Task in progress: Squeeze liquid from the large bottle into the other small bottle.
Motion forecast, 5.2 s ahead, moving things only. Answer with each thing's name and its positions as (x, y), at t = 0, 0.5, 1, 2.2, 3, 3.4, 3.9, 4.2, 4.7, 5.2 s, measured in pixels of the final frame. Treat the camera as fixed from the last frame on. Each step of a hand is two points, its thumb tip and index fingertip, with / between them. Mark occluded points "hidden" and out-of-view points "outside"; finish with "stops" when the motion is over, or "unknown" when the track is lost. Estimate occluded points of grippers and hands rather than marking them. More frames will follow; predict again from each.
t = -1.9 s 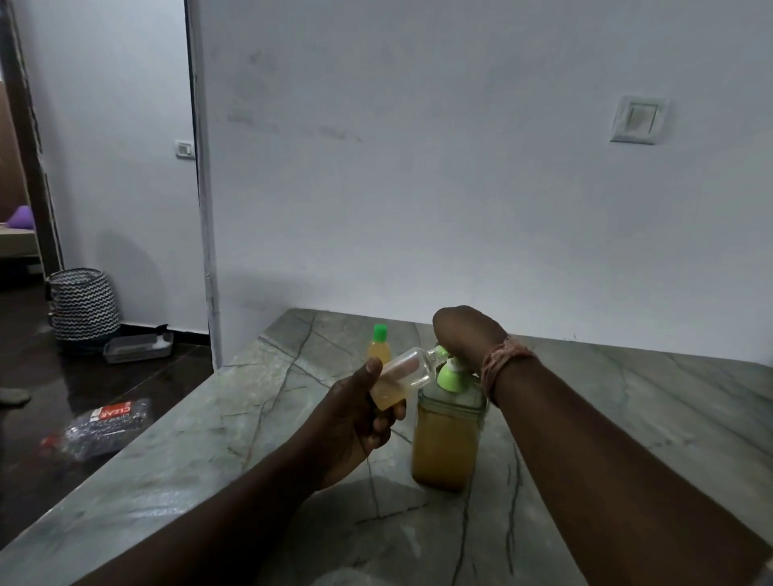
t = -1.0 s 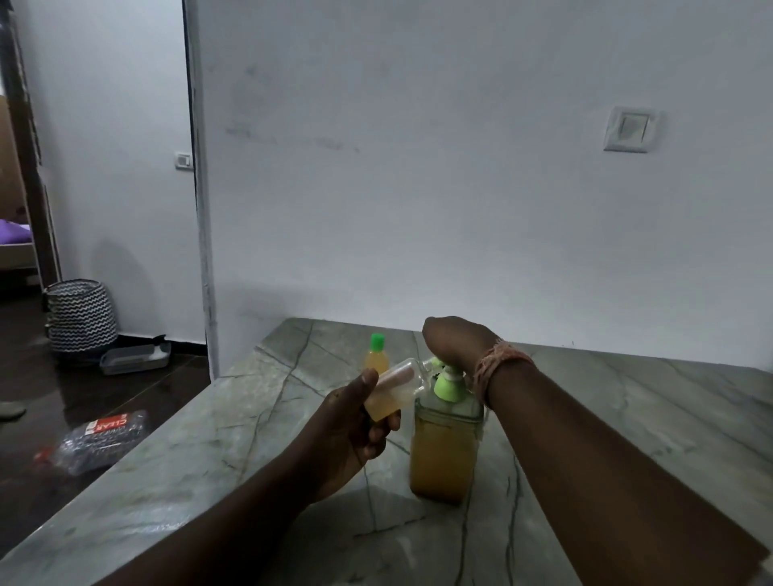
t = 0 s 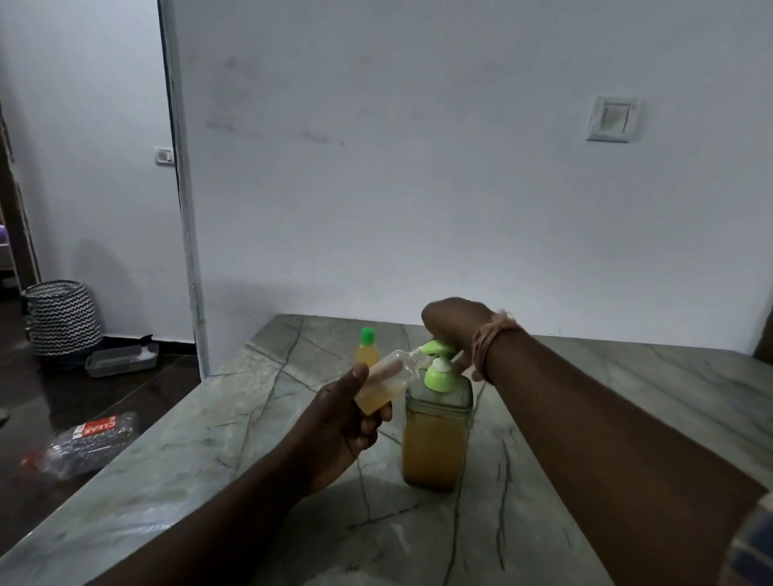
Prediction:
left hand: (366, 373)/(397, 374) (369, 373)/(399, 374) (368, 372)/(398, 374) (354, 359)/(401, 378) stops
right hand: (440, 319)/(436, 330) (434, 335)/(435, 349) (434, 335)/(434, 348) (438, 331)/(437, 344) (428, 336)/(432, 350) (435, 335)/(434, 347) (427, 330)/(430, 348) (422, 322)/(431, 336) stops

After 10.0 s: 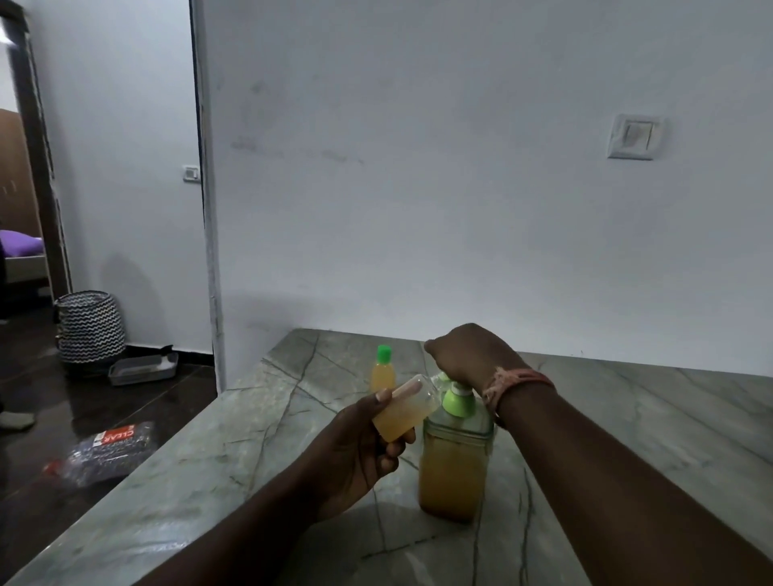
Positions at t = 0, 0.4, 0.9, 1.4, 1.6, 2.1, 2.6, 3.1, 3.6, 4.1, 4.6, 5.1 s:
right hand: (438, 346)/(444, 368) (437, 345)/(450, 360) (433, 348)/(447, 363) (439, 349)/(447, 368) (435, 342)/(447, 361) (434, 334)/(451, 351) (435, 335)/(453, 353) (433, 337)/(451, 357) (431, 344)/(449, 363) (436, 346)/(447, 365) (432, 350)/(440, 370) (429, 347)/(441, 369)

